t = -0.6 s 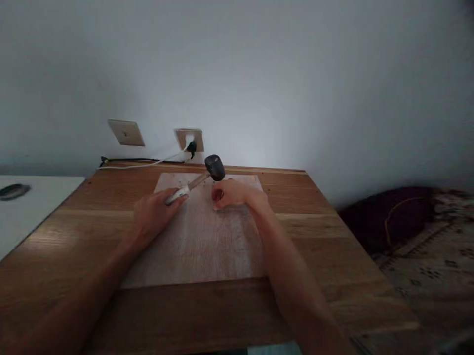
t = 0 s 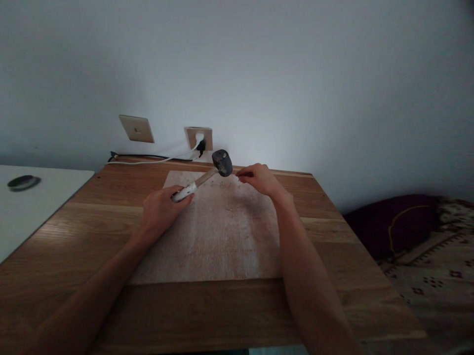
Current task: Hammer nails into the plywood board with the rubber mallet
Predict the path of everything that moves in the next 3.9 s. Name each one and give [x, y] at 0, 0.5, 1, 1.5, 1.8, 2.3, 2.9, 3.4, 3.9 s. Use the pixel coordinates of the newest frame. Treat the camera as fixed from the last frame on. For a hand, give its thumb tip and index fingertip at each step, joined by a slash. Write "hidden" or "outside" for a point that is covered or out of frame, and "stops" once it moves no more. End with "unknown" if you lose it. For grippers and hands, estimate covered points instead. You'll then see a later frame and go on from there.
rubber mallet with black head and white handle: [203, 179] [203, 180] [204, 180] [221, 185] [217, 184] [215, 182] [214, 181] [216, 181] [229, 182]
small metal nail: hidden hidden hidden hidden hidden hidden [258, 182] [255, 187] [260, 192]
left hand: [188, 194]/[185, 190] [188, 195]/[185, 190] [190, 194]/[186, 190] [205, 197]/[202, 193] [202, 197]/[198, 193] [201, 196]/[197, 192] [200, 195]/[196, 192] [201, 195]/[197, 192] [213, 194]/[209, 192]
right hand: [240, 179]/[232, 178] [243, 182]/[236, 181] [236, 184]/[238, 185] [258, 172]/[255, 168] [244, 193]/[239, 189] [229, 202]/[228, 202] [252, 184]/[248, 183] [248, 186]/[249, 187] [255, 187]/[257, 176]

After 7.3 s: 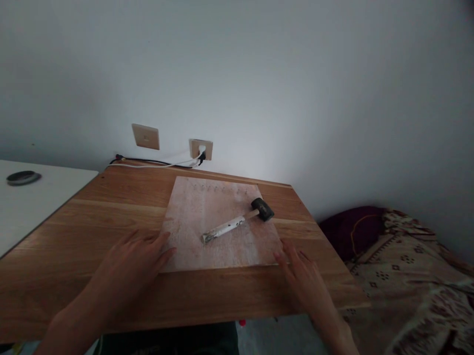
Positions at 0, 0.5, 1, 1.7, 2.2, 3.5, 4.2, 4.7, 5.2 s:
bunch of small metal nails: [219, 188] [219, 188] [219, 188] [219, 188] hidden hidden hidden [219, 191] [212, 179]
left hand: [169, 250]/[169, 248] [197, 176]/[203, 177] [195, 187]/[197, 191] [204, 187]/[203, 188] [207, 175]/[205, 181] [211, 179]/[212, 185] [214, 190]/[214, 193] [220, 180]/[223, 178] [209, 169]/[215, 169]
right hand: [287, 261]/[274, 252] [252, 175]/[250, 172] [247, 191]/[244, 192] [238, 181]/[243, 187] [244, 173]/[244, 178] [225, 187]/[225, 190] [238, 170]/[242, 172] [235, 158]/[234, 170] [237, 151]/[225, 164]

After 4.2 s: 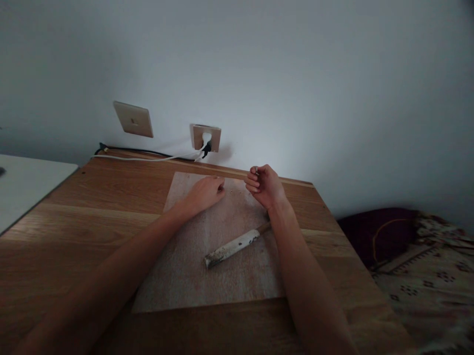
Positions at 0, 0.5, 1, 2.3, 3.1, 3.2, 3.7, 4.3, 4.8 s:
square plywood board: [218, 235] [218, 235] [218, 235] [218, 235] [218, 235] [218, 235] [218, 235] [218, 235] [228, 230]
bunch of small metal nails: hidden [228, 193] [218, 179] [220, 189] [235, 210] [237, 210] [228, 217] [218, 226] [218, 226]
left hand: [220, 190]/[220, 193] [229, 180]/[232, 178] [215, 166]/[223, 166] [224, 177]/[224, 177] [234, 218]/[238, 220] [234, 217]/[240, 220] [245, 218]/[249, 217] [202, 216]/[202, 203] [162, 282]/[168, 260]
right hand: [253, 168]/[259, 171] [252, 153]/[249, 169] [258, 146]/[238, 162] [261, 144]/[249, 157] [252, 150]/[248, 159] [251, 151]/[248, 159] [252, 152]/[250, 159] [314, 144]/[317, 136] [290, 273]/[287, 251]

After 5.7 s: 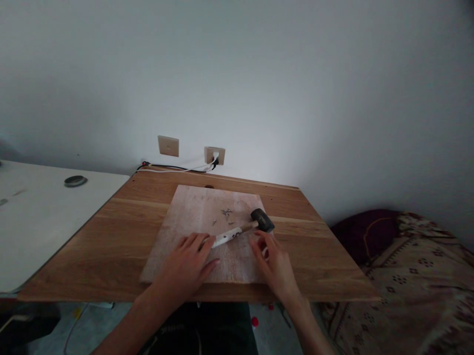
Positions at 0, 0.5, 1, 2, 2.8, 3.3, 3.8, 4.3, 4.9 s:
rubber mallet with black head and white handle: [238, 232] [243, 229] [235, 204] [214, 192] [229, 196] [235, 198] [230, 197] [217, 188] [217, 190]
left hand: [212, 258]/[213, 241] [226, 242]/[228, 239] [221, 223]/[220, 228] [204, 208]/[196, 216] [218, 211]/[211, 218] [224, 210]/[218, 212] [218, 209]/[213, 210] [207, 202]/[204, 204] [209, 203]/[206, 206]
right hand: [254, 242]/[252, 235] [267, 235]/[266, 231] [276, 230]/[276, 226] [250, 200]/[246, 198] [247, 203]/[245, 203] [248, 204]/[251, 197] [257, 200]/[252, 197] [233, 209]/[232, 211] [243, 201]/[239, 202]

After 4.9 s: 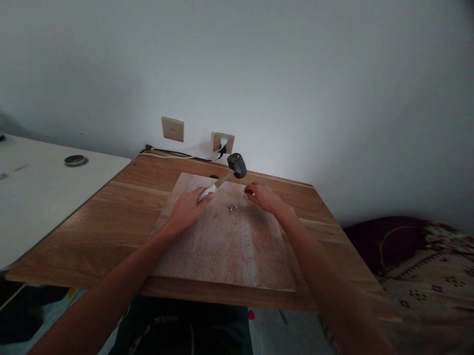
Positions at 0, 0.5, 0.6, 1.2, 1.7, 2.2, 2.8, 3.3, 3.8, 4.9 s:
rubber mallet with black head and white handle: [222, 180] [224, 182] [225, 183] [234, 194] [222, 190] [214, 180] [216, 185] [224, 192] [212, 184] [210, 181]
left hand: [212, 195]/[209, 197] [212, 197]/[209, 199] [213, 197]/[210, 198] [219, 205]/[215, 202] [208, 201]/[205, 201] [203, 194]/[202, 196] [204, 198]/[204, 197] [207, 204]/[205, 202] [201, 196]/[201, 196] [199, 194]/[200, 193]
right hand: [250, 194]/[245, 196] [246, 195]/[245, 198] [244, 194]/[245, 198] [254, 199]/[258, 185] [243, 206]/[239, 206] [241, 194]/[236, 193] [238, 193]/[235, 193] [255, 187]/[252, 184] [235, 207]/[230, 208] [229, 190]/[226, 192]

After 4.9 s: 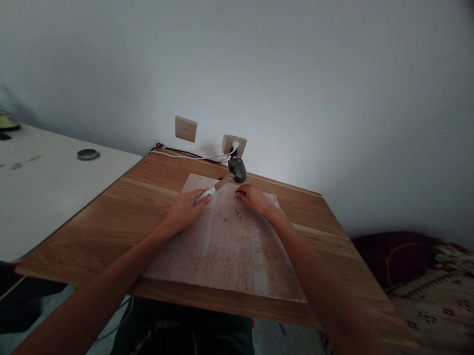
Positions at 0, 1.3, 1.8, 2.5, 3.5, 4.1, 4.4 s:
rubber mallet with black head and white handle: [221, 183] [213, 185] [205, 178] [207, 180] [209, 184] [202, 181] [202, 181]
left hand: [210, 196]/[210, 195] [198, 198]/[198, 194] [194, 193]/[195, 191] [194, 194]/[195, 190] [194, 198]/[195, 193] [190, 195]/[191, 192] [190, 195]/[192, 192]
right hand: [239, 193]/[235, 195] [239, 214]/[235, 215] [230, 190]/[224, 191] [229, 192]/[228, 193] [238, 213]/[235, 217] [223, 190]/[218, 190] [226, 191]/[220, 190]

